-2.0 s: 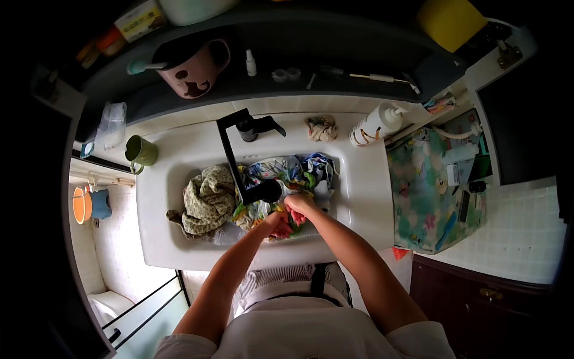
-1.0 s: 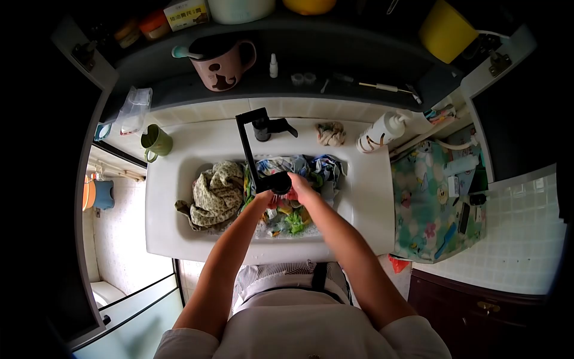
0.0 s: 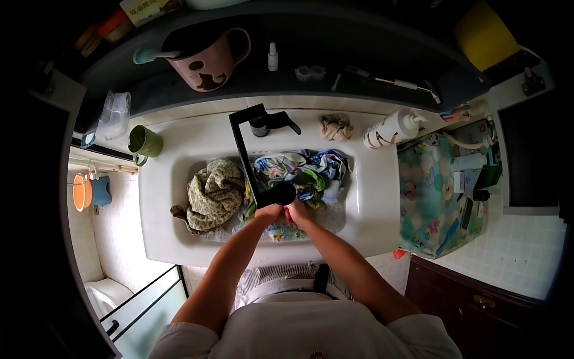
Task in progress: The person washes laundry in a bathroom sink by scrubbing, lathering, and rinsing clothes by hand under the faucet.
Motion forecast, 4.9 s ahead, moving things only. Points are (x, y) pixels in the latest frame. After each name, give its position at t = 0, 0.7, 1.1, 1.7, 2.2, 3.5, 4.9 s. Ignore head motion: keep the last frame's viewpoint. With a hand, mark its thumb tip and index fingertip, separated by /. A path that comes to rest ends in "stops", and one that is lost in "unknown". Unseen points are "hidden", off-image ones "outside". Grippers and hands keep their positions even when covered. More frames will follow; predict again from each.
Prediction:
left hand: (283, 197)/(282, 206) (293, 224)/(284, 234) (294, 214)/(286, 227) (284, 196)/(274, 185) (293, 238)/(286, 229) (274, 197)/(271, 204) (291, 200)/(293, 213)
right hand: (287, 200)/(286, 215) (293, 213)/(295, 222) (292, 209)/(293, 221) (298, 192)/(312, 178) (307, 238)/(312, 230) (302, 190)/(303, 199) (296, 200)/(295, 212)

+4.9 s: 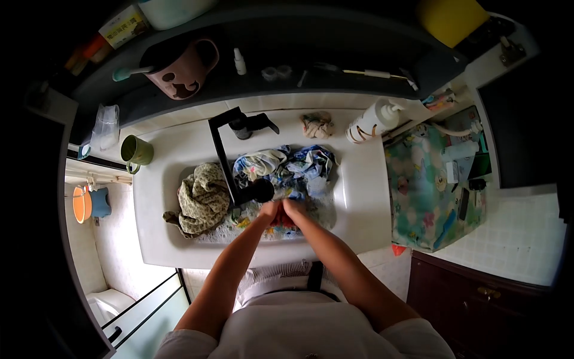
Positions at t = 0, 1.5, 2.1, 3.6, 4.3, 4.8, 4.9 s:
multicolored floral garment: (278, 215) (274, 209) (266, 217) (275, 216) (282, 232) (273, 233) (274, 233)
left hand: (278, 199)/(280, 212) (268, 215)/(269, 224) (237, 208)/(240, 216) (273, 235)/(264, 234) (279, 231)/(276, 211) (264, 245)/(269, 233) (258, 241)/(266, 233)
right hand: (284, 200)/(284, 212) (283, 214)/(284, 226) (286, 213)/(294, 224) (287, 225)/(292, 224) (284, 234)/(291, 242) (280, 217)/(283, 226) (285, 226)/(287, 235)

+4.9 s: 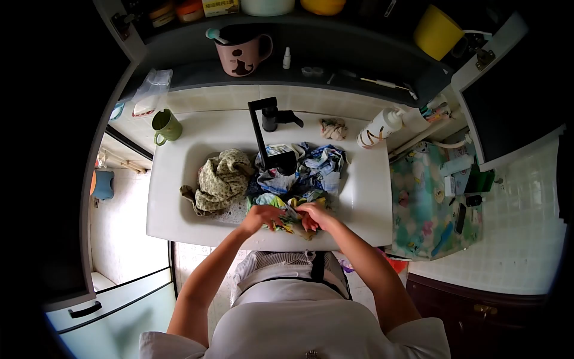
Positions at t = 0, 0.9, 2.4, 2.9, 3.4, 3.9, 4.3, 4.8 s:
multicolored floral garment: (289, 212) (289, 208) (294, 203) (294, 203) (290, 198) (290, 196) (281, 205) (281, 205)
left hand: (274, 215)/(281, 210) (277, 201)/(279, 207) (291, 188)/(295, 193) (285, 196)/(291, 202) (299, 199)/(296, 213) (294, 200)/(295, 207) (255, 195)/(256, 202) (261, 195)/(257, 201)
right hand: (299, 207)/(300, 217) (301, 201)/(303, 210) (304, 176)/(303, 183) (301, 199)/(308, 208) (302, 199)/(303, 208) (302, 199)/(301, 207) (291, 185)/(291, 198) (290, 182)/(291, 194)

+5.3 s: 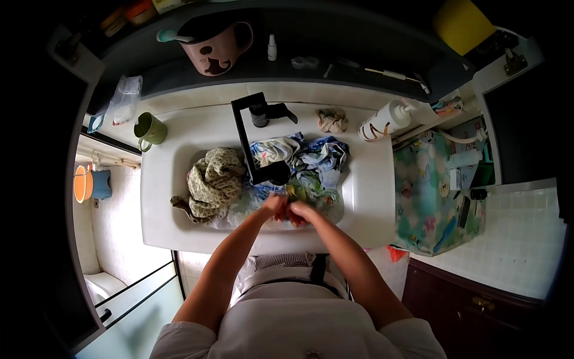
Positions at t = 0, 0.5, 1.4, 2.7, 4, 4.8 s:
multicolored floral garment: (291, 197) (291, 196) (288, 210) (307, 194) (284, 208) (284, 203)
left hand: (285, 200)/(284, 208) (285, 194)/(287, 203) (236, 212)/(236, 227) (310, 214)/(314, 216) (281, 196)/(281, 205) (288, 203)/(284, 214)
right hand: (288, 211)/(290, 219) (299, 193)/(299, 203) (345, 189)/(342, 199) (354, 209)/(363, 193) (289, 193)/(287, 205) (291, 199)/(291, 209)

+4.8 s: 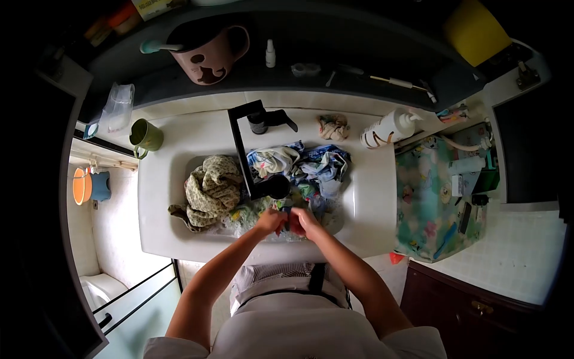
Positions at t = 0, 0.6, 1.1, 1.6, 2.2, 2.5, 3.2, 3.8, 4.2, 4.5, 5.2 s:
multicolored floral garment: (283, 213) (284, 213) (284, 213) (284, 213) (285, 214) (284, 213) (292, 212) (296, 216) (288, 216) (282, 215) (283, 217)
left hand: (287, 214)/(283, 225) (287, 208)/(285, 217) (283, 200)/(284, 209) (285, 189)/(284, 199) (252, 205)/(253, 213) (257, 204)/(254, 211) (287, 229)/(275, 231) (244, 221)/(241, 226) (301, 236)/(304, 221) (262, 226)/(265, 224) (284, 203)/(287, 214)
right hand: (291, 208)/(290, 219) (291, 206)/(286, 217) (295, 194)/(297, 202) (296, 185)/(293, 191) (310, 192)/(307, 201) (312, 189)/(308, 196) (310, 224)/(318, 225) (360, 212)/(353, 216) (314, 233)/(302, 233) (302, 216)/(305, 222) (290, 208)/(296, 220)

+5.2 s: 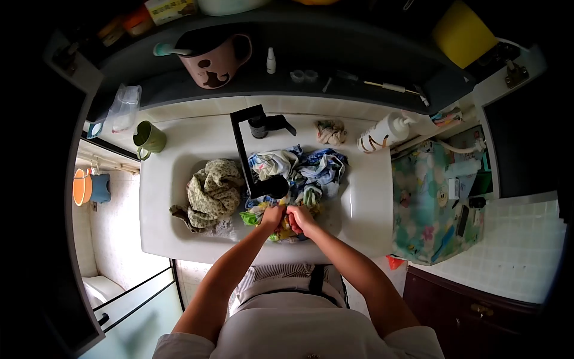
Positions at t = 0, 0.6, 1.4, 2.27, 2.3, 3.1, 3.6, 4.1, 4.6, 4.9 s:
multicolored floral garment: (282, 218) (283, 217) (281, 214) (283, 220) (283, 220) (298, 214) (289, 215) (286, 213) (292, 208) (293, 209)
left hand: (283, 205)/(286, 216) (280, 199)/(282, 207) (283, 196)/(286, 211) (273, 210)/(267, 206) (275, 214)/(270, 210) (270, 209)/(274, 218) (276, 207)/(278, 218) (281, 194)/(281, 201) (279, 209)/(281, 219) (281, 207)/(284, 219)
right hand: (289, 209)/(295, 221) (289, 197)/(292, 204) (287, 198)/(286, 208) (292, 208)/(301, 208) (291, 211)/(301, 211) (278, 246)/(288, 238) (286, 205)/(287, 216) (287, 178)/(286, 191) (291, 215)/(292, 225) (290, 209)/(293, 218)

